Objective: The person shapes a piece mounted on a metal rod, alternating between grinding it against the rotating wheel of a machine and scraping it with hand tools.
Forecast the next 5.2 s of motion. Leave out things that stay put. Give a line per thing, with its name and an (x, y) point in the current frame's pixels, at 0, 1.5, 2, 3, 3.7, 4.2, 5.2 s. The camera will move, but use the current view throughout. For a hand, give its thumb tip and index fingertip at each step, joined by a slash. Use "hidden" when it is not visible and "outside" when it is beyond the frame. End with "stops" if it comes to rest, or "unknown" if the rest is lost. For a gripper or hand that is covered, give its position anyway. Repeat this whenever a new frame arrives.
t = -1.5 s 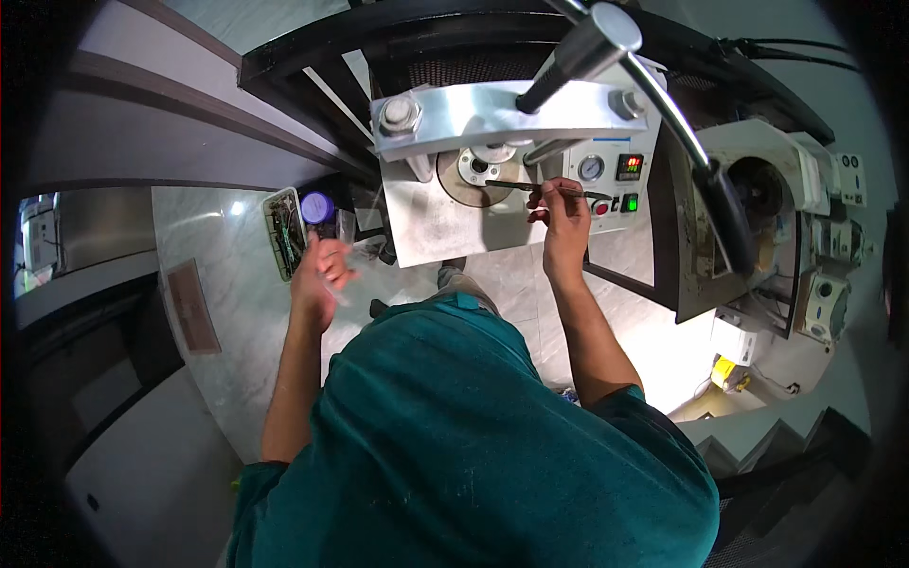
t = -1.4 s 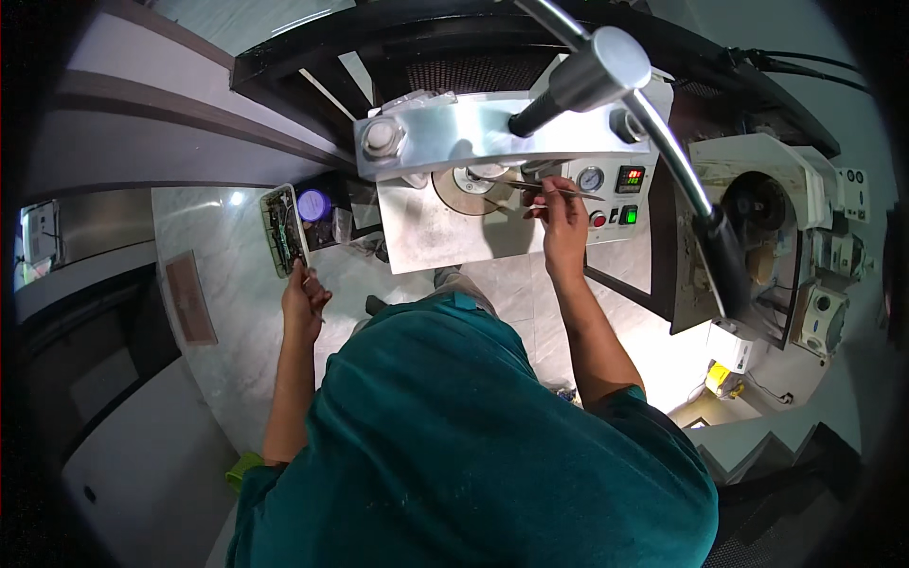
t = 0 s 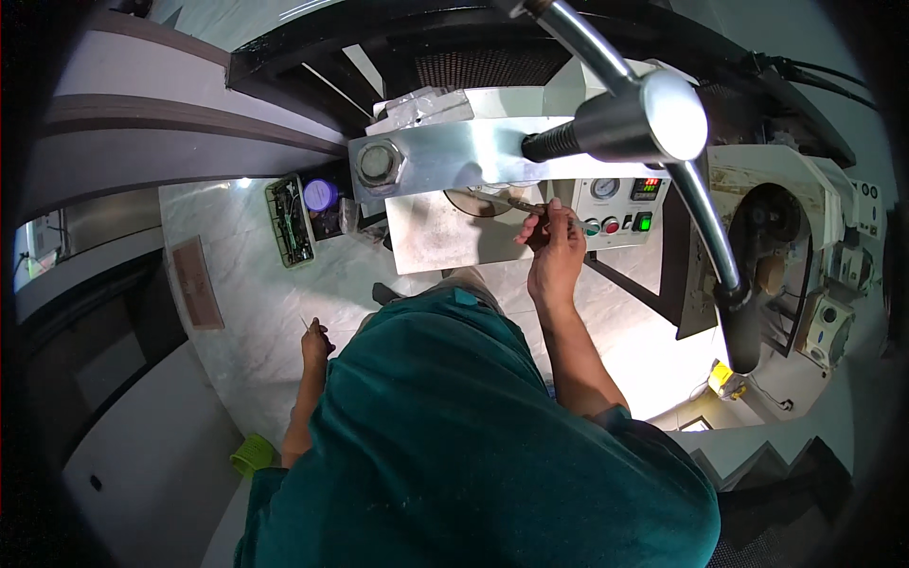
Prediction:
flat double-ended metal spatula knife: (537, 210) (538, 214) (534, 190) (532, 186) (336, 299) (284, 339) (288, 355)
thin metal carving tool: (314, 334) (315, 342) (315, 333) (317, 346) (325, 346) (335, 346) (347, 309)
left hand: (315, 314)/(325, 329) (316, 323)/(325, 338) (312, 317)/(325, 331) (315, 328)/(328, 342) (346, 312)/(352, 261) (275, 327)/(301, 341) (286, 350)/(296, 356)
right hand: (559, 201)/(542, 212) (559, 209)/(543, 213) (517, 183)/(518, 183) (514, 188)/(517, 187) (358, 296)/(342, 290) (318, 327)/(313, 303) (344, 316)/(341, 300)

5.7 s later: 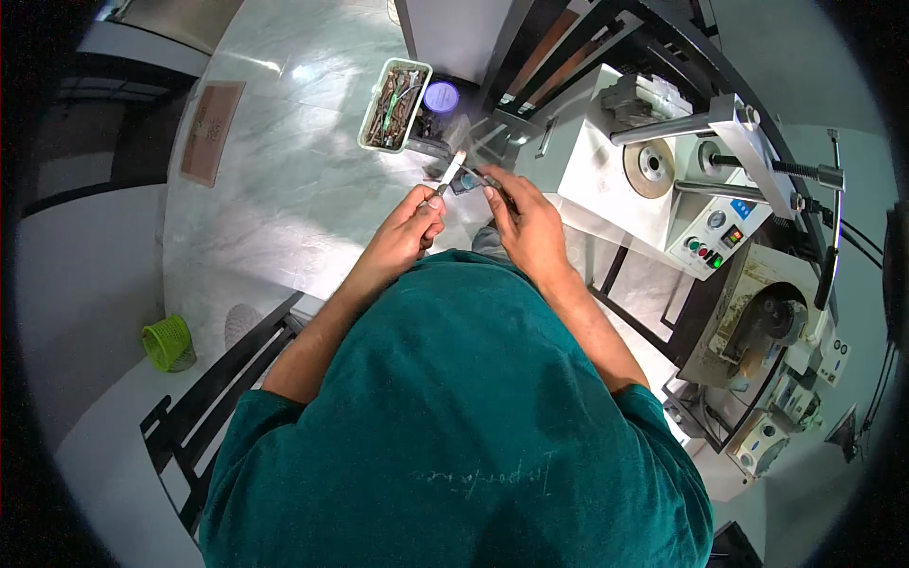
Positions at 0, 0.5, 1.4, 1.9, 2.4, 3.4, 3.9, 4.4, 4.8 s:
thin metal carving tool: (494, 186) (498, 187) (502, 183) (498, 175) (507, 185) (501, 189) (505, 189) (510, 190) (519, 191)
left hand: (439, 200)/(445, 216) (444, 200)/(445, 211) (438, 199)/(439, 216) (438, 195)/(436, 218) (426, 192)/(426, 224) (430, 194)/(427, 225) (430, 199)/(430, 228) (436, 197)/(436, 222) (443, 200)/(440, 205)
right hand: (490, 194)/(487, 177) (491, 189)/(489, 175) (498, 186)/(495, 175) (499, 185)/(500, 173) (505, 186)/(502, 174) (497, 195)/(496, 180) (505, 194)/(502, 180) (508, 194)/(504, 185) (522, 198)/(518, 183)

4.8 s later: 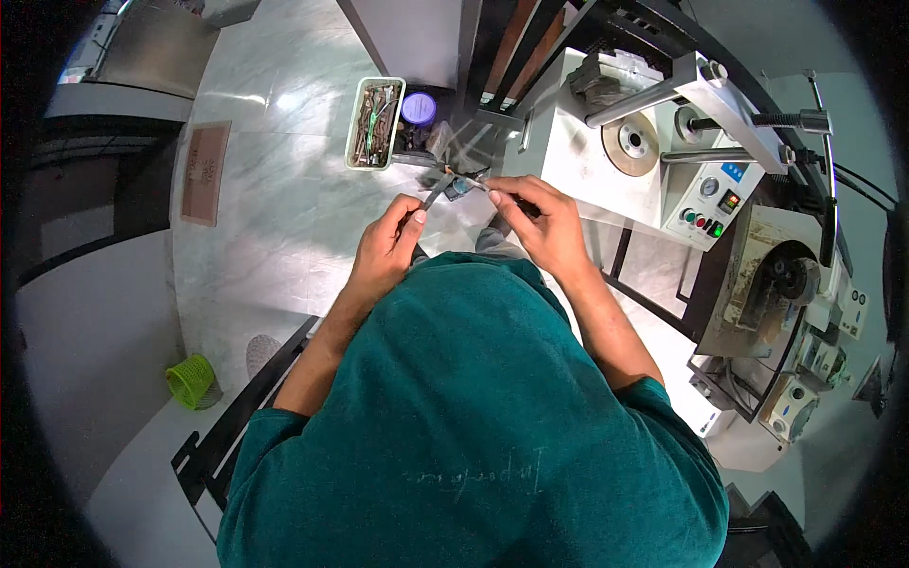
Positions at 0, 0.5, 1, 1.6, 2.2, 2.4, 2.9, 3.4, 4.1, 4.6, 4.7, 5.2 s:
flat double-ended metal spatula knife: (422, 210) (424, 207) (422, 209) (410, 223) (402, 223) (401, 222) (399, 225) (406, 226) (410, 232) (323, 245) (319, 247) (365, 208)
thin metal carving tool: (493, 192) (491, 192) (495, 189) (465, 197) (449, 199) (449, 199) (461, 192) (468, 187) (465, 171) (430, 159) stops
left hand: (422, 212)/(421, 218) (428, 212)/(423, 217) (423, 215)/(416, 221) (400, 209)/(415, 235) (393, 211)/(404, 237) (392, 211)/(402, 237) (399, 216)/(398, 242) (406, 218)/(401, 247) (407, 221)/(403, 254) (319, 231)/(326, 253) (315, 235)/(322, 254) (340, 190)/(381, 193)
right hand: (497, 198)/(491, 184) (488, 198)/(485, 186) (498, 190)/(496, 182) (460, 201)/(460, 197) (446, 203)/(450, 202) (444, 202)/(448, 200) (457, 197)/(461, 198) (461, 192)/(466, 194) (447, 183)/(442, 177) (428, 178)/(433, 172) (421, 170)/(425, 165) (417, 189)/(407, 187)

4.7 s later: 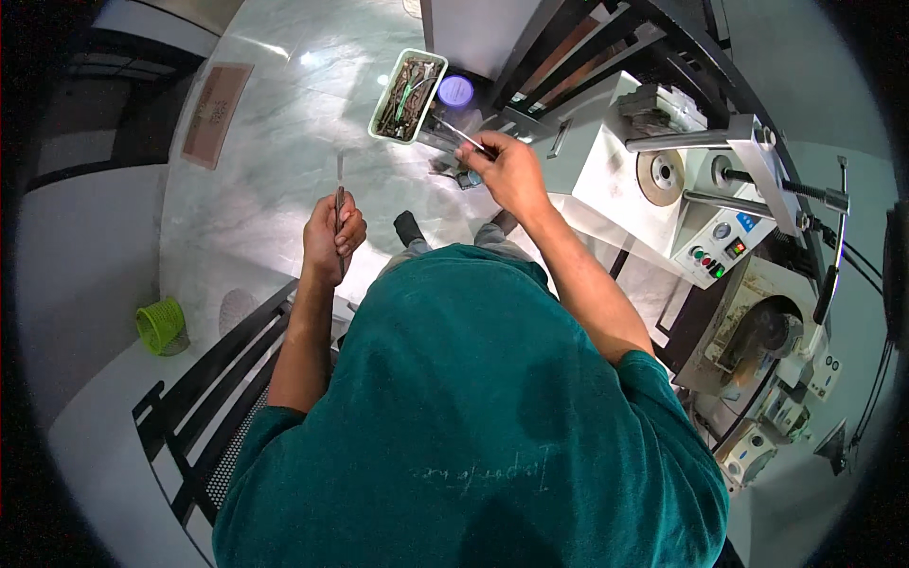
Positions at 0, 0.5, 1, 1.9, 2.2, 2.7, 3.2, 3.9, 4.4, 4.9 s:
flat double-ended metal spatula knife: (339, 207) (402, 176) (534, 172) (683, 214) (686, 215) (690, 218) (694, 221) (691, 213) (689, 208) (698, 214)
thin metal carving tool: (469, 141) (484, 142) (527, 200) (391, 188) (367, 220) (370, 216) (368, 205) (351, 234) (365, 227) (367, 213)
left hand: (337, 194)/(341, 216) (381, 152)/(422, 166) (529, 133)/(563, 152) (408, 182)/(402, 196) (386, 214)/(377, 224) (387, 216)/(381, 223) (388, 205)/(379, 211) (370, 235)/(363, 240) (382, 227)/(375, 232) (384, 214)/(378, 222)
right hand: (465, 152)/(467, 148) (464, 169)/(453, 165) (554, 210)/(541, 183) (675, 201)/(676, 199) (653, 194)/(656, 183) (662, 185)/(667, 178) (703, 220)/(690, 220) (658, 186)/(658, 180) (687, 195)/(677, 199) (707, 209)/(694, 207)

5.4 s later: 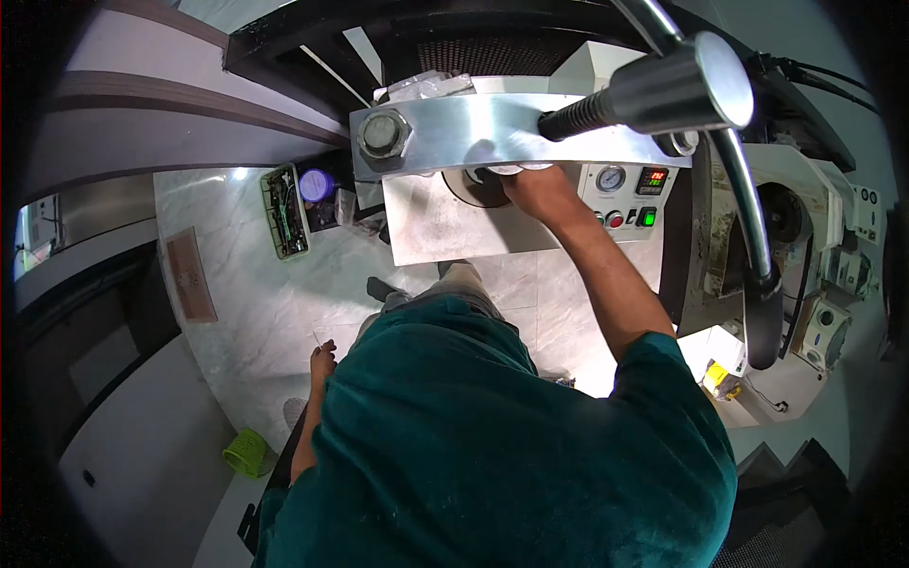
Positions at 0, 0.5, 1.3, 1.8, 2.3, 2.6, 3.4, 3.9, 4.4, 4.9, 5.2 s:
flat double-ended metal spatula knife: hidden hidden (474, 224) (288, 304) (288, 318) (290, 339) (299, 338) stops
thin metal carving tool: (321, 348) (313, 339) (313, 287) (339, 298) (325, 275) (311, 313) (321, 308) (341, 301) (325, 317) (340, 286) (316, 323)
left hand: (331, 340)/(333, 346) (326, 334)/(326, 338) (330, 289)/(312, 262) (276, 293)/(305, 289) (290, 324)/(310, 326) (285, 341)/(307, 354) (295, 337)/(315, 352) (298, 340)/(316, 357) (296, 334)/(312, 350) (291, 340)/(312, 358) (291, 332)/(309, 357)
right hand: (500, 166)/(497, 153) (491, 172)/(498, 165) (506, 223)/(480, 226) (330, 292)/(328, 286) (323, 268)/(324, 275) (315, 319)/(311, 302) (319, 316)/(322, 302) (335, 304)/(339, 292) (325, 324)/(326, 311) (337, 293)/(341, 283) (318, 329)/(315, 317)

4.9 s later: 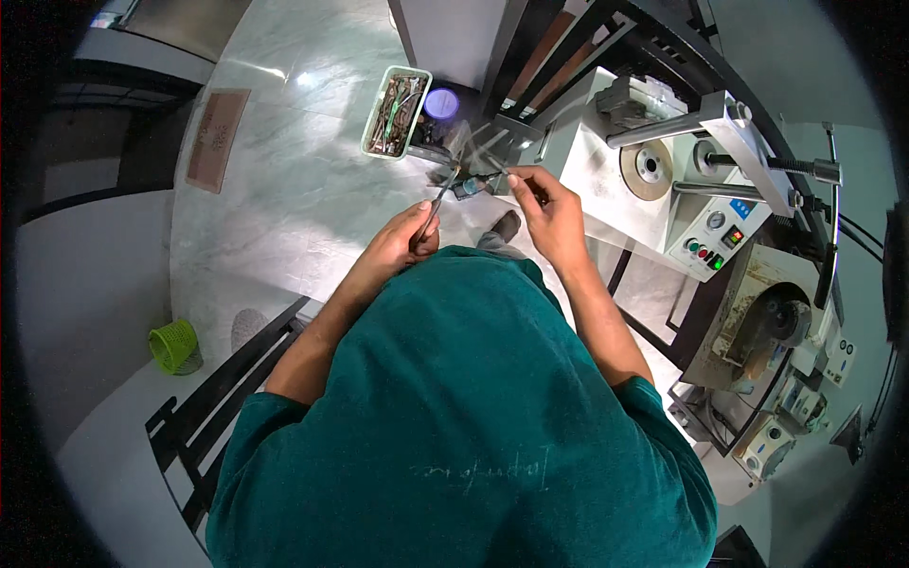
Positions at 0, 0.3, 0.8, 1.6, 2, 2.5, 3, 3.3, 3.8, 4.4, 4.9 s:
thin metal carving tool: (516, 179) (483, 195) (504, 188) (498, 194) (491, 195) (483, 191) (482, 191) (487, 191) stops
right hand: (514, 183)/(513, 179) (485, 202)/(483, 190) (500, 191)/(499, 184) (497, 200)/(493, 189) (490, 197)/(488, 190) (484, 195)/(481, 186) (478, 196)/(477, 185) (485, 193)/(487, 183) (481, 198)/(480, 189) (492, 190)/(492, 180) (486, 191)/(484, 183)

